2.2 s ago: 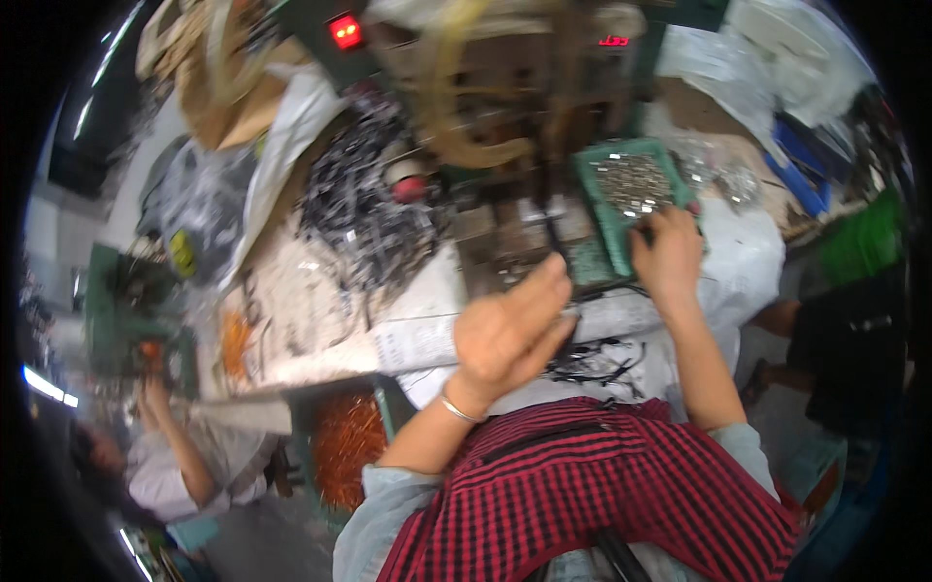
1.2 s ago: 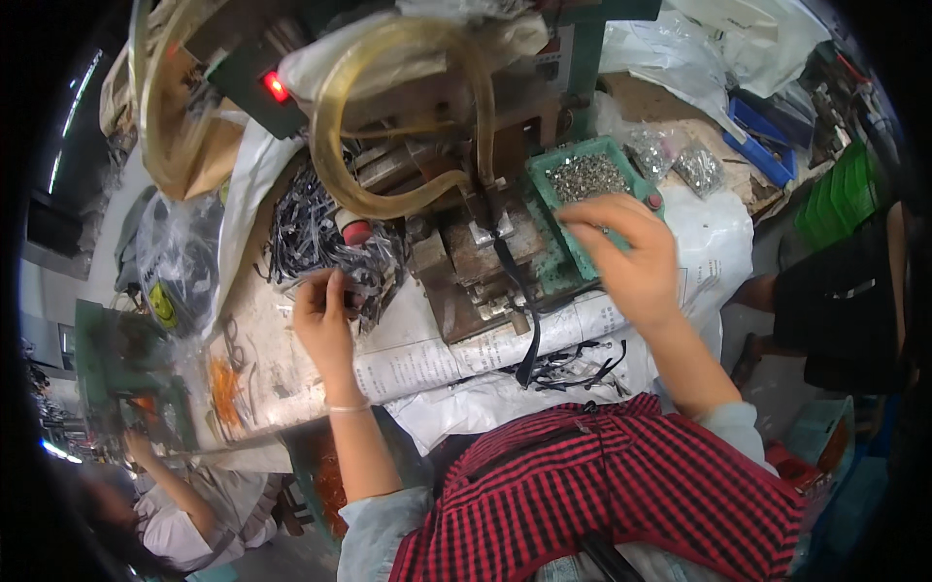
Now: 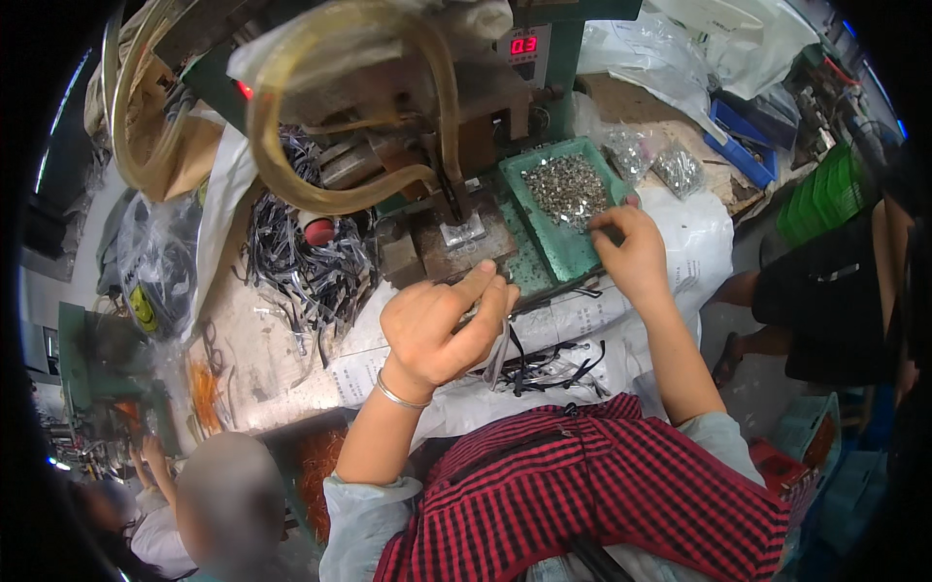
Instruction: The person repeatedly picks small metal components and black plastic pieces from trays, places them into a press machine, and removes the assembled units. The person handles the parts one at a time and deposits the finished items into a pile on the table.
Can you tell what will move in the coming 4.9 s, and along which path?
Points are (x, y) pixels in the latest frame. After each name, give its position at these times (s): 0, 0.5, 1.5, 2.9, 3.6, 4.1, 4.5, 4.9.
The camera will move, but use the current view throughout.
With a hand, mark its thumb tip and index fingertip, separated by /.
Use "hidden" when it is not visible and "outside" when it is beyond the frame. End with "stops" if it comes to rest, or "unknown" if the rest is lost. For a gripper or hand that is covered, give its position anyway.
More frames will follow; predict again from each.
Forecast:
black plastic eyeglass temple: hidden hidden (302, 307) (501, 316) (504, 312) (504, 312) (504, 312) hidden
translucent gray eyeglass temple: hidden hidden hidden hidden hidden (285, 310) (283, 306) (280, 339)
small metal hinge: hidden hidden hidden hidden (599, 213) (623, 227) (503, 207) (470, 187)
left hand: (504, 287)/(503, 286) (289, 411)/(280, 404) (298, 297)/(311, 288) (475, 294)/(500, 279) (325, 423)/(320, 412) (313, 301)/(304, 313) (308, 307)/(301, 318) (317, 300)/(306, 290)
right hand: (603, 236)/(601, 222) (602, 224)/(606, 218) (592, 227)/(596, 221) (618, 198)/(615, 178) (605, 223)/(601, 211) (628, 237)/(630, 226) (524, 216)/(517, 202) (467, 224)/(483, 161)

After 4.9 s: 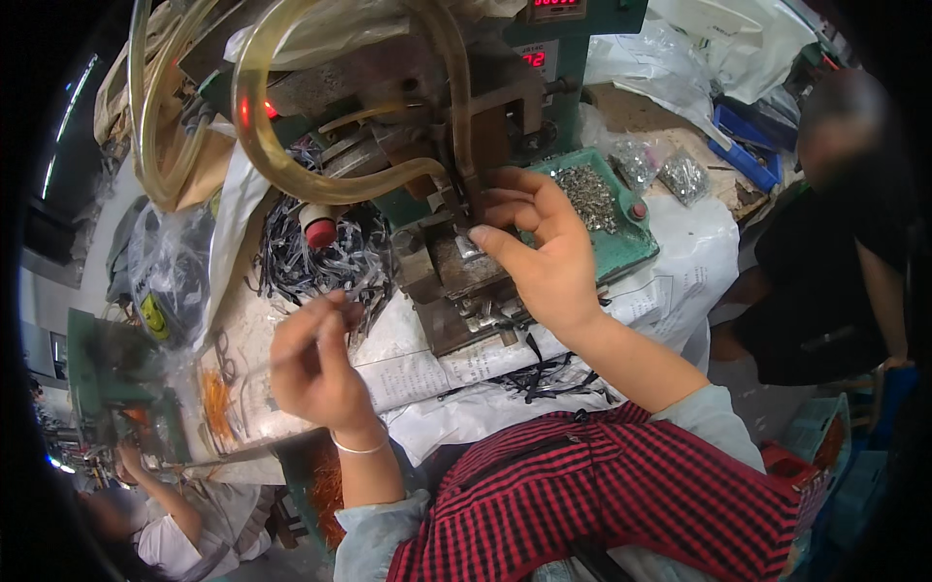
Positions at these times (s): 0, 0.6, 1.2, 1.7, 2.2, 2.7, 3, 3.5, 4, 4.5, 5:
translucent gray eyeglass temple: (299, 349) (514, 327) (520, 326) (520, 326) (520, 326) hidden hidden hidden hidden hidden hidden
black plastic eyeglass temple: hidden hidden hidden hidden (325, 299) (507, 322) (516, 323) (511, 319) (511, 319) (511, 319) hidden
black plastic eyeglass temple: hidden hidden hidden hidden hidden hidden hidden hidden hidden (326, 286) (415, 319)
small metal hinge: hidden hidden (597, 213) (639, 240) (483, 206) hidden hidden hidden hidden hidden hidden
small metal hinge: hidden hidden hidden hidden hidden hidden hidden (597, 228) (640, 238) (487, 203) hidden
left hand: (334, 312)/(323, 302) (515, 298)/(515, 297) (261, 372)/(262, 361) (309, 294)/(306, 278) (343, 289)/(353, 292) (507, 297)/(510, 294) (514, 293)/(513, 292) (412, 397)/(405, 392) (340, 301)/(337, 289) (340, 274)/(346, 269) (472, 330)/(469, 320)
right hand: (477, 236)/(490, 175) (614, 232)/(613, 218) (603, 222)/(603, 205) (646, 251)/(643, 241) (491, 224)/(504, 178) (513, 240)/(510, 170) (606, 223)/(605, 201) (598, 236)/(601, 228) (647, 250)/(646, 239) (500, 215)/(501, 195) (486, 267)/(493, 192)

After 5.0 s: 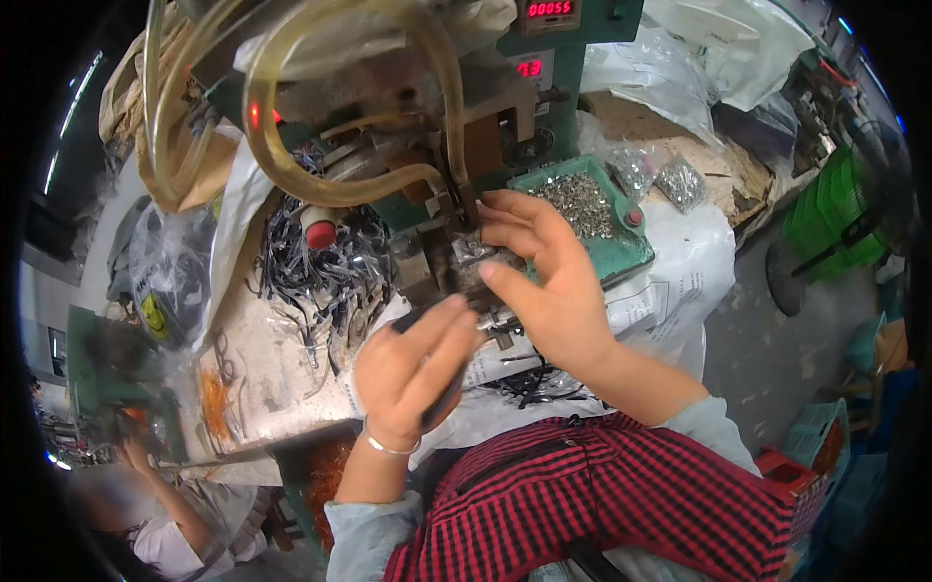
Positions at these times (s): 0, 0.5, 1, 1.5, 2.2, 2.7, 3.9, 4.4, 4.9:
black plastic eyeglass temple: (412, 319) (507, 321) (515, 327) (515, 327) (515, 327) hidden hidden hidden hidden
translucent gray eyeglass temple: hidden hidden hidden hidden (335, 311) (509, 325) (509, 321) (509, 321) hidden
translucent gray eyeglass temple: hidden hidden hidden hidden hidden hidden (296, 320) (334, 288) (419, 340)
small metal hinge: hidden hidden (590, 223) (645, 247) (475, 205) hidden hidden hidden hidden
small metal hinge: hidden hidden hidden hidden hidden hidden (628, 242) (482, 207) hidden
left hand: (468, 331)/(465, 320) (510, 306)/(511, 297) (308, 401)/(303, 399) (309, 290)/(302, 276) (308, 303)/(322, 294) (501, 301)/(512, 291) (322, 320)/(314, 330) (340, 283)/(337, 282) (436, 328)/(425, 327)
right hand: (482, 270)/(490, 196) (585, 247)/(587, 237) (589, 228)/(592, 224) (651, 258)/(650, 247) (474, 236)/(487, 185) (607, 228)/(597, 206) (635, 254)/(632, 244) (493, 216)/(494, 192) (479, 252)/(486, 193)

